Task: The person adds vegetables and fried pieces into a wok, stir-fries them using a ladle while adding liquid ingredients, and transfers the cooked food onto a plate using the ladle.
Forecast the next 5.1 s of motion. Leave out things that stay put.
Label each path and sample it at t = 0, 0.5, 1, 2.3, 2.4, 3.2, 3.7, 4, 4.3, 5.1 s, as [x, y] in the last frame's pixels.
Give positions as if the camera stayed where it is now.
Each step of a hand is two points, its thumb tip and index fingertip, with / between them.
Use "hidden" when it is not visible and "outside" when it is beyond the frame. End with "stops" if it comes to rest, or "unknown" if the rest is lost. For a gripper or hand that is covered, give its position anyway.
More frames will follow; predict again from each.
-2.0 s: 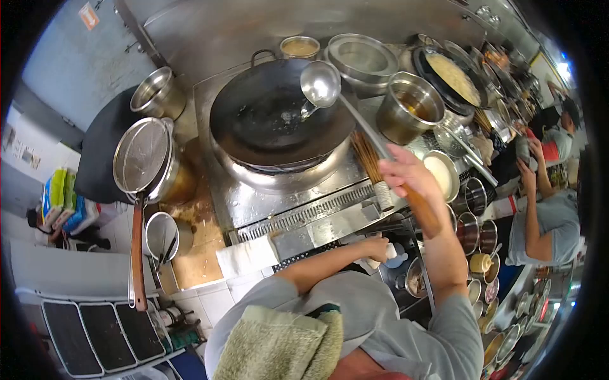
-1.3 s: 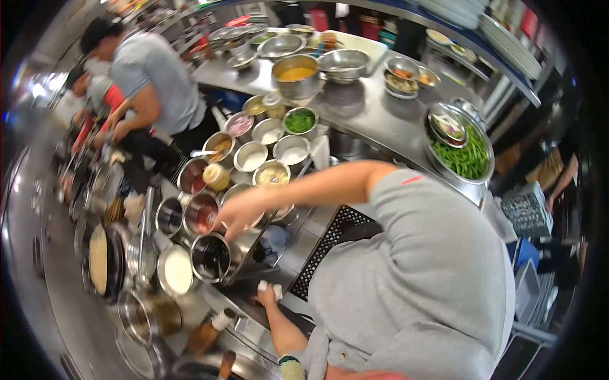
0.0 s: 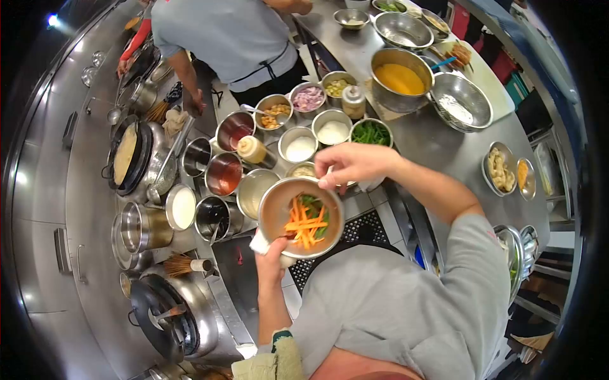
steel ladle with wooden handle: [164, 316] [164, 316] [164, 316] [164, 316] [164, 316] [164, 316] [164, 316] [158, 324] [151, 318] [174, 298]
crumpled white cloth: [266, 247] [229, 261] [250, 223] [252, 262] [252, 260] [244, 259] [226, 371] outside [162, 368] hidden
small steel bowl: [301, 217] [246, 226] [269, 185] [253, 223] [250, 223] [240, 229] [214, 343] [167, 373] [154, 354] [272, 304]
left hand: [285, 240]/[276, 223] [235, 251]/[229, 240] [259, 211]/[252, 202] [256, 249]/[253, 242] [254, 247]/[250, 240] [244, 248]/[241, 243] [225, 363]/[222, 354] outside [163, 363]/[160, 367] [137, 359]/[131, 361]
right hand: [324, 186]/[326, 182] [342, 85]/[338, 84] [339, 89]/[333, 91] [277, 111]/[277, 110] [276, 110]/[276, 110] [234, 153]/[232, 153] [156, 288]/[167, 283] [173, 327]/[173, 321] [168, 323]/[168, 318] [204, 311]/[195, 298]

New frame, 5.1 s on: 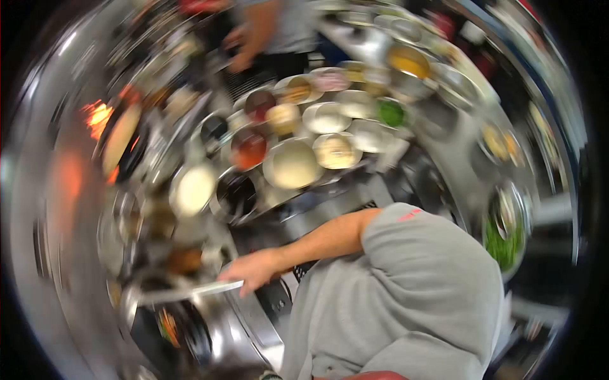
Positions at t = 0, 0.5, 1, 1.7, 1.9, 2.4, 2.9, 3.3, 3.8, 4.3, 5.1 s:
steel ladle with wooden handle: [195, 291] [437, 141] [519, 197] [524, 225] [526, 224] [524, 195] [424, 128] [305, 100] [299, 101] [309, 76] [162, 216]
crumpled white cloth: hidden hidden [470, 173] [476, 129] [468, 140] [466, 126] [307, 205] [252, 311] [268, 290] [225, 207] [210, 304]
small steel bowl: [329, 272] [421, 176] [439, 113] [439, 113] [439, 113] [439, 113] [439, 113] [439, 113] [439, 113] [439, 113] hidden
small steel bowl: [495, 142] [495, 142] [495, 142] [490, 143] [484, 152] [485, 134] [346, 172] [258, 274] [269, 246] [233, 164] [187, 275]
left hand: outside [404, 183]/[396, 176] [479, 166]/[473, 162] [484, 132]/[477, 130] [476, 141]/[471, 140] [474, 127]/[468, 126] [323, 197]/[314, 186] [258, 301]/[246, 294] [269, 279]/[256, 275] [226, 196]/[223, 197] [206, 296]/[202, 295]
right hand: [241, 301]/[224, 287] [479, 199]/[456, 165] [521, 245]/[512, 229] [513, 267]/[510, 252] [516, 263]/[513, 247] [518, 256]/[510, 232] [468, 161]/[440, 149] [323, 110]/[321, 107] [308, 98]/[314, 97] [329, 63]/[326, 71] [171, 188]/[168, 226]

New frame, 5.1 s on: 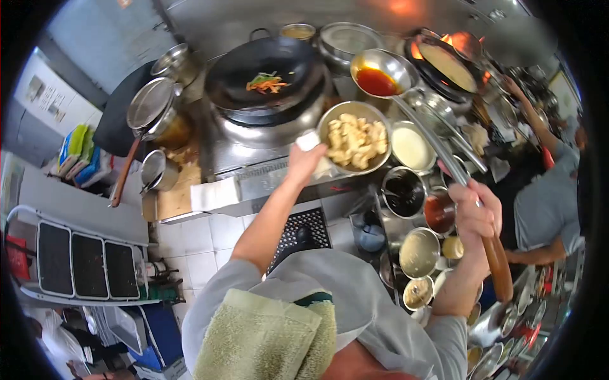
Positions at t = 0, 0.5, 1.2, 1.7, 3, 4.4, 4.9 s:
steel ladle with wooden handle: [440, 150] [301, 70] [377, 140] [486, 269] [503, 256] [274, 86] [297, 74]
crumpled white cloth: [313, 150] [217, 195] [296, 133] [376, 177] [433, 178] [182, 183] [171, 156]
small steel bowl: [354, 138] [254, 178] [335, 127] [411, 184] [458, 187] [212, 160] [201, 132]
left hand: [325, 150]/[323, 144] [226, 190]/[226, 182] [308, 133]/[306, 130] [389, 182]/[390, 173] [438, 180]/[435, 177] [192, 176]/[189, 168] [180, 149]/[178, 142]
right hand: [475, 184]/[445, 168] [306, 102]/[315, 78] [407, 200]/[387, 175] [473, 295]/[477, 281] [509, 301]/[502, 280] [290, 107]/[286, 88] [305, 99]/[303, 81]

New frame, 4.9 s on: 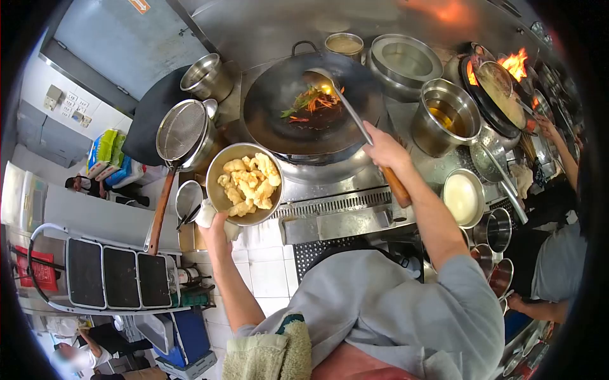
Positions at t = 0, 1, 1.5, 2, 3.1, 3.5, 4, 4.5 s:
steel ladle with wooden handle: [357, 119] [355, 152] [352, 158] [339, 158] stops
crumpled white cloth: [212, 218] [272, 93] [298, 92] hidden outside outside outside outside
small steel bowl: [245, 183] [284, 103] [303, 86] hidden outside stops
left hand: [223, 211]/[219, 200] [268, 98]/[261, 84] [283, 84]/[292, 72] unknown
right hand: [364, 151]/[362, 124] [354, 185]/[363, 158] [344, 196]/[360, 169] unknown

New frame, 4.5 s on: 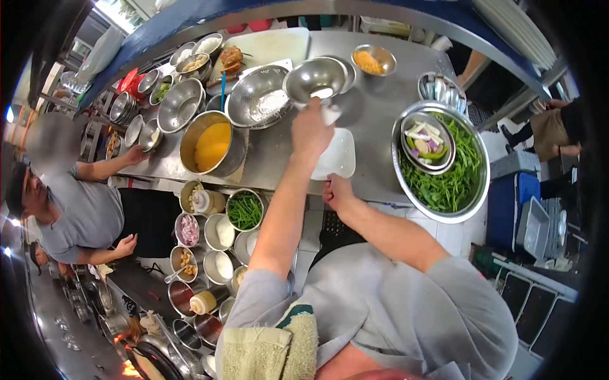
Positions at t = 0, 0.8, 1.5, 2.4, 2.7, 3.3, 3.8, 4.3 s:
crumpled white cloth: [328, 114] [310, 305] outside outside outside outside outside outside
small steel bowl: [315, 82] [329, 91] hidden hidden hidden hidden hidden hidden
square white plate: [335, 154] [323, 163] hidden hidden hidden hidden hidden hidden
left hand: [331, 119]/[319, 102] [305, 303]/[298, 291] outside outside outside outside outside outside
right hand: [327, 176]/[328, 180] [290, 262]/[295, 264] outside outside outside outside outside outside

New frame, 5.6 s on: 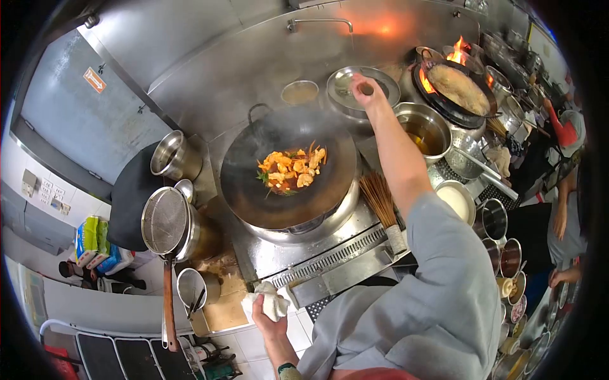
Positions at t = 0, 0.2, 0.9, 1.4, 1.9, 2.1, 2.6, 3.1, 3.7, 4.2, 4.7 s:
steel ladle with wooden handle: [357, 85] [354, 77] [361, 96] [423, 208] [481, 259] [480, 259] [482, 259] [482, 258] [487, 266] [417, 229] [332, 196]
crumpled white cloth: [267, 302] [269, 310] [273, 316] [326, 289] [429, 221] [431, 217] [431, 216] [430, 217] [423, 230] [316, 311] [302, 282]
left hand: [257, 297]/[263, 288] [263, 308]/[269, 297] [268, 312]/[271, 304] [332, 285]/[336, 271] [437, 222]/[420, 210] [438, 218]/[425, 208] [437, 217]/[426, 206] [437, 217]/[425, 207] [429, 225]/[422, 220] [309, 308]/[327, 288] [280, 268]/[304, 259]
right hand: [361, 78]/[356, 74] [354, 82]/[350, 79] [369, 125]/[367, 126] [427, 260]/[426, 242] [478, 295]/[486, 272] [481, 296]/[485, 274] [486, 292]/[487, 271] [488, 290]/[486, 273] [499, 294]/[493, 282] [441, 257]/[427, 243] [355, 231]/[348, 201]

